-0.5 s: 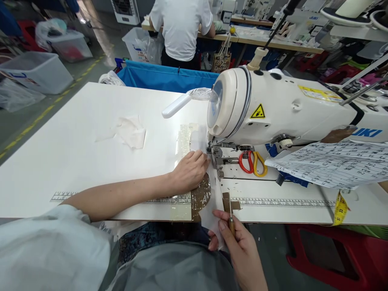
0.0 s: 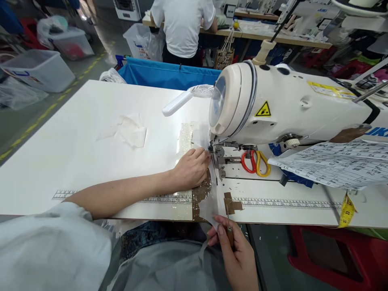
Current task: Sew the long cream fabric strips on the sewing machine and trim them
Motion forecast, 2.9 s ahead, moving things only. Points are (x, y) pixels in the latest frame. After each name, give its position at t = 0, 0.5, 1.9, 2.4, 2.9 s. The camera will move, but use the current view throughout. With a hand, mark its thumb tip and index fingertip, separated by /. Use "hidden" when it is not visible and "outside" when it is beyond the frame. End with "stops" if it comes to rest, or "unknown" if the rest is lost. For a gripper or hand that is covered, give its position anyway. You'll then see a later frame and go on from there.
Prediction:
long cream fabric strip: (213, 190) (211, 190) (210, 177) (215, 186) (211, 184)
wooden-handled awl: (230, 229) (232, 228) hidden (226, 180) (220, 174)
left hand: (207, 168)/(209, 158) (207, 173)/(211, 162) (205, 155)/(206, 156) (206, 155)/(206, 155) (209, 154)/(207, 154)

